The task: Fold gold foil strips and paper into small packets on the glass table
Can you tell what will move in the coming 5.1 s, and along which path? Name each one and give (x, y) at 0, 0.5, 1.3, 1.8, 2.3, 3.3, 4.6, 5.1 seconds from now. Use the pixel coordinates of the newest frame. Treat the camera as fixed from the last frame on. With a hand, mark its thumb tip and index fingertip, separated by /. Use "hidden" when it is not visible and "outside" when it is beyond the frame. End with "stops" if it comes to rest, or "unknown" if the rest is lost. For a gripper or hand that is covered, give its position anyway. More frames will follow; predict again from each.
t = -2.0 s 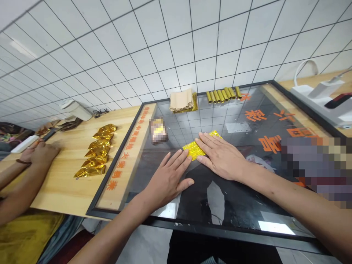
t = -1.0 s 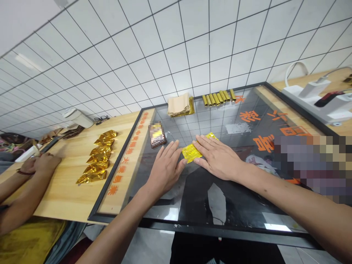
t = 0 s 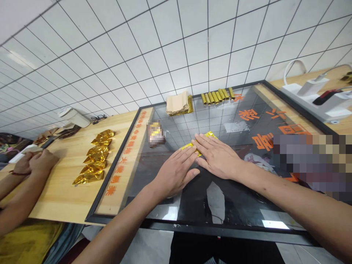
left hand: (198, 172)/(201, 153) (193, 178)/(195, 160) (187, 180)/(190, 164) (186, 181)/(188, 166) (203, 173)/(201, 146) (204, 175)/(197, 152) (201, 174)/(197, 152) (189, 178)/(189, 158)
right hand: (194, 158)/(193, 142) (193, 161)/(193, 142) (193, 161)/(192, 142) (193, 161)/(192, 142) (194, 159)/(193, 142) (207, 148)/(206, 134) (197, 155)/(197, 139) (197, 155)/(197, 138)

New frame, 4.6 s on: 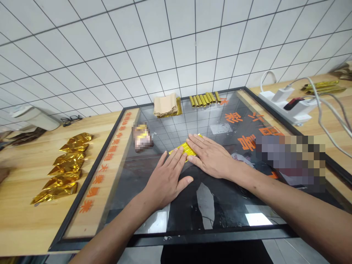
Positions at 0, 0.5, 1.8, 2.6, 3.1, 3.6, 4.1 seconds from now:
left hand: (192, 178)/(187, 156) (180, 183)/(180, 162) (190, 172)/(190, 152) (188, 176)/(187, 156) (178, 185)/(179, 164) (176, 186)/(178, 167) (194, 177)/(194, 155)
right hand: (188, 158)/(187, 141) (188, 159)/(188, 141) (179, 168)/(178, 145) (192, 154)/(191, 139) unknown

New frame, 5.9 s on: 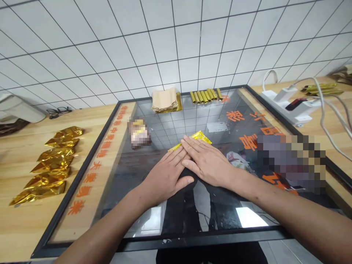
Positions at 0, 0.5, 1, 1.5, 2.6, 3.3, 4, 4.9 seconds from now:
folded gold foil strip: (191, 144) (188, 148) (186, 150) (193, 148) (189, 138) (197, 146) (195, 146) (194, 146)
left hand: (195, 180)/(197, 151) (193, 179)/(195, 155) (171, 150)/(171, 146) (185, 143)/(185, 145) (184, 126)/(174, 120) (194, 148)/(199, 139) (192, 149)/(196, 139) (194, 167)/(195, 147)
right hand: (183, 163)/(181, 142) (190, 153)/(190, 137) (190, 155)/(190, 138) (205, 136)/(203, 120) (201, 139)/(193, 133) (205, 136)/(198, 126) (193, 158)/(196, 139) (195, 159)/(197, 140)

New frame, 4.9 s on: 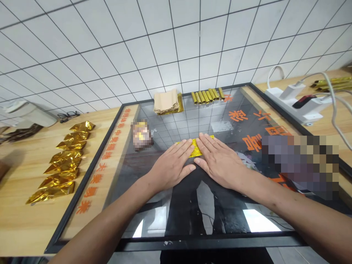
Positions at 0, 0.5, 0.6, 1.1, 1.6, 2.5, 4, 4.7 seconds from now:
left hand: (195, 168)/(196, 148) (193, 164)/(196, 147) (193, 165)/(195, 147) (193, 165)/(195, 147) (191, 166)/(192, 150) (186, 165)/(185, 149) (189, 167)/(188, 150) (182, 163)/(192, 163)
right hand: (196, 160)/(198, 141) (181, 172)/(183, 146) (183, 170)/(186, 145) (188, 165)/(194, 142) (195, 160)/(200, 140) (195, 160)/(200, 140) (196, 156)/(196, 137) (204, 149)/(202, 143)

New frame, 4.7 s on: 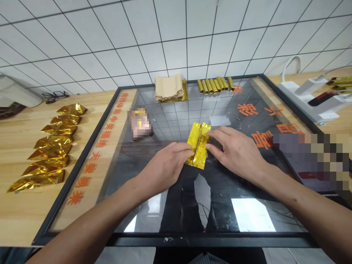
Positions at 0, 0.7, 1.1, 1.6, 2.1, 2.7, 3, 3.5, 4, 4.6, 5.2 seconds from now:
left hand: (186, 157)/(196, 157) (188, 163)/(196, 164) (189, 165)/(195, 167) (189, 168)/(198, 164) (189, 169)/(200, 161) (192, 170)/(202, 160) (196, 171)/(201, 161) (197, 173)/(200, 162) (197, 176)/(199, 164) (187, 142)/(193, 140) (185, 140)/(196, 130)
right hand: (209, 143)/(207, 137) (205, 149)/(202, 144) (203, 150)/(202, 144) (203, 150)/(202, 144) (201, 152)/(195, 141) (198, 147)/(195, 132) (200, 146)/(195, 133) (200, 147)/(195, 131) stops

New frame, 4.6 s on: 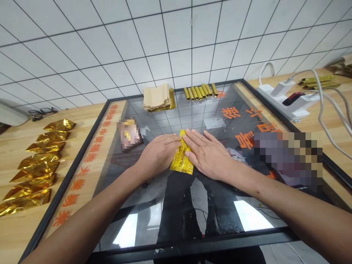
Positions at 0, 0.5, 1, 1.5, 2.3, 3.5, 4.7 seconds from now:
left hand: (176, 149)/(183, 146) (175, 147)/(185, 136) (176, 144)/(183, 136) (177, 144)/(184, 137) (174, 147)/(182, 140) (169, 166)/(179, 158) (166, 181)/(176, 171)

